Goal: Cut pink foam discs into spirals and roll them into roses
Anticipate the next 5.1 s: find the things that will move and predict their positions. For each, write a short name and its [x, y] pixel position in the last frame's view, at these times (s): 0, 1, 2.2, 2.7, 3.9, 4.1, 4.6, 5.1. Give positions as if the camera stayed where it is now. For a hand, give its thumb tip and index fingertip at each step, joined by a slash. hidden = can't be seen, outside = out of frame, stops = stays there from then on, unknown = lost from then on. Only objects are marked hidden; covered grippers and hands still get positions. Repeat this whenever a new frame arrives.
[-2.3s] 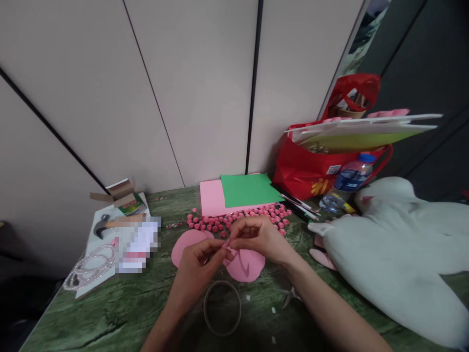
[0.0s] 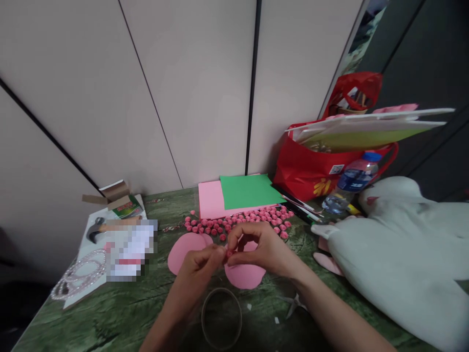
pink foam spiral rose: [227, 252] [222, 243] [224, 272] [228, 273] [230, 254] [226, 251] [220, 251] [222, 251]
left hand: [227, 248]/[238, 266] [213, 240]/[223, 240] [251, 271]/[252, 285] [250, 268]/[252, 279] [227, 248]/[236, 251] [227, 249]/[233, 251] [224, 246]/[231, 247] [221, 243]/[230, 246]
right hand: [227, 264]/[231, 253] [224, 254]/[227, 246] [228, 260]/[226, 244] [233, 254]/[231, 267] [238, 255]/[226, 252] [240, 248]/[229, 245] [229, 255]/[217, 254] [228, 250]/[224, 252]

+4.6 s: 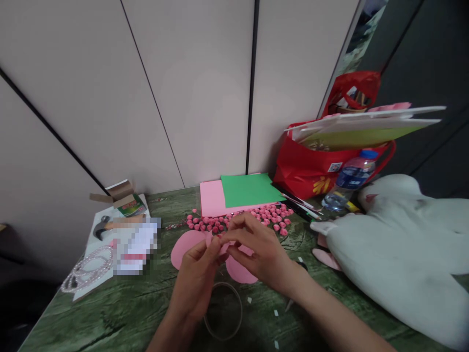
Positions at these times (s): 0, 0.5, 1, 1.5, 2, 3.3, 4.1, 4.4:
pink foam spiral rose: [220, 242] [222, 243] [219, 247] [229, 236] [229, 247] [228, 247] [233, 249] [231, 250]
left hand: [224, 238]/[231, 239] [221, 236]/[230, 238] [224, 237]/[231, 239] [226, 241]/[232, 243] [241, 256]/[242, 251] [228, 241]/[235, 243] [239, 251]/[242, 256] [241, 257]/[244, 261]
right hand: [229, 247]/[218, 246] [227, 242]/[224, 243] [222, 260]/[216, 256] [233, 231]/[235, 230] [228, 244]/[232, 240] [231, 254]/[218, 244] [238, 243]/[226, 247] [239, 250]/[225, 252]

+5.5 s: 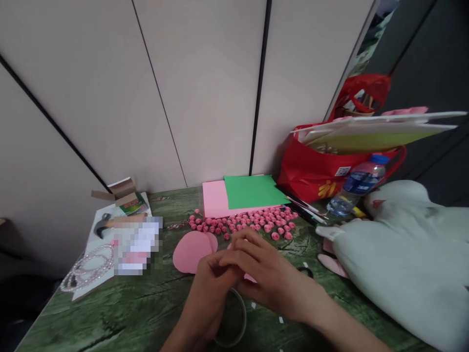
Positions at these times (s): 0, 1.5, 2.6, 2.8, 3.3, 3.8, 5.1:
pink foam spiral rose: hidden [243, 255] [233, 249] [235, 251] [233, 252] [234, 251] [230, 251]
left hand: [251, 265]/[252, 267] [247, 259]/[250, 258] [238, 254]/[241, 251] [239, 259]/[242, 252] [236, 260]/[239, 248] [234, 258]/[239, 250] [227, 256]/[230, 245]
right hand: [235, 276]/[218, 268] [248, 249]/[242, 254] [241, 248]/[232, 250] [243, 250]/[233, 251] [243, 252]/[235, 252] [245, 250]/[235, 250] [240, 254]/[237, 258]

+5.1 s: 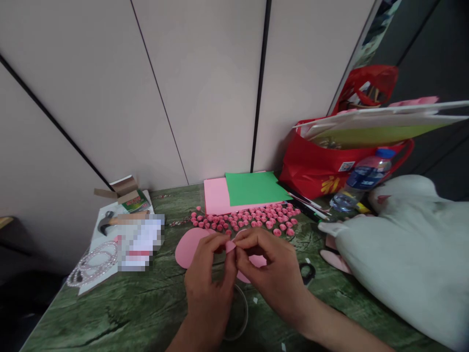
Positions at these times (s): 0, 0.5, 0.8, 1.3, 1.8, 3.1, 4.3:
pink foam spiral rose: [230, 246] [227, 244] [226, 243] [227, 238] [226, 240] [213, 231] [216, 229]
thin roll of tape: [229, 312] [229, 312] [229, 312] [229, 312] [229, 312] [221, 253] [240, 240]
left hand: [228, 251]/[230, 240] [227, 251]/[228, 239] [226, 247]/[228, 238] [225, 245]/[228, 231] [225, 245]/[230, 234] [216, 234]/[215, 223] [218, 232]/[213, 221]
right hand: [240, 249]/[237, 253] [236, 250]/[234, 251] [232, 247]/[233, 251] [234, 243]/[233, 246] [236, 244]/[232, 245] [237, 248]/[233, 243] [240, 227]/[239, 230]

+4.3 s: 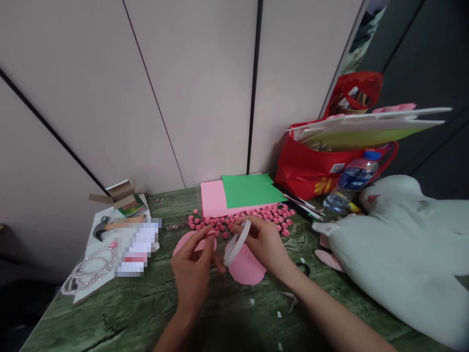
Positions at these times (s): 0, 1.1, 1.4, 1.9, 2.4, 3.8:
pink foam spiral rose: [213, 233] [221, 250] [206, 259] [224, 264] [228, 264] [223, 263]
thin roll of tape: [237, 242] [234, 268] [226, 279] [239, 283] [239, 279] [233, 278]
left hand: [215, 235]/[210, 225] [222, 255]/[217, 242] [209, 267]/[203, 253] [226, 272]/[222, 258] [230, 270]/[226, 259] [229, 266]/[221, 255]
right hand: [236, 229]/[235, 233] [236, 254]/[237, 247] [237, 291]/[237, 270] [245, 291]/[245, 290] [244, 293]/[246, 284] unknown

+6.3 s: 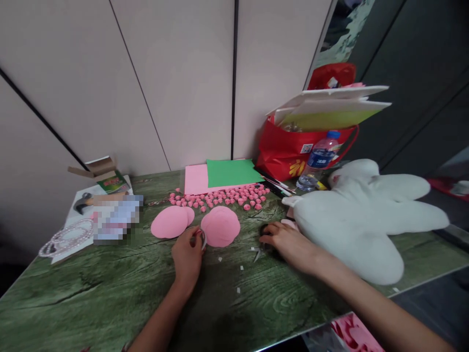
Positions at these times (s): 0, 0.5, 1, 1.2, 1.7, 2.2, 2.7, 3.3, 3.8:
pink foam spiral rose: [198, 233] [199, 234] [208, 231] [211, 232] [221, 236] stops
thin roll of tape: [199, 240] [189, 243] stops
black-handled scissors: [262, 249] [260, 229] stops
left hand: [199, 233]/[200, 228] [199, 237]/[202, 230] [209, 233]/[210, 225] [212, 233]/[212, 227] [221, 239]/[222, 233] stops
right hand: [272, 245]/[261, 247] [256, 249]/[255, 250] [255, 245]/[254, 249] [255, 245]/[255, 251] [224, 237]/[227, 243] [226, 237]/[225, 241] [221, 236]/[226, 230] [221, 234]/[227, 234] [222, 234]/[221, 239]

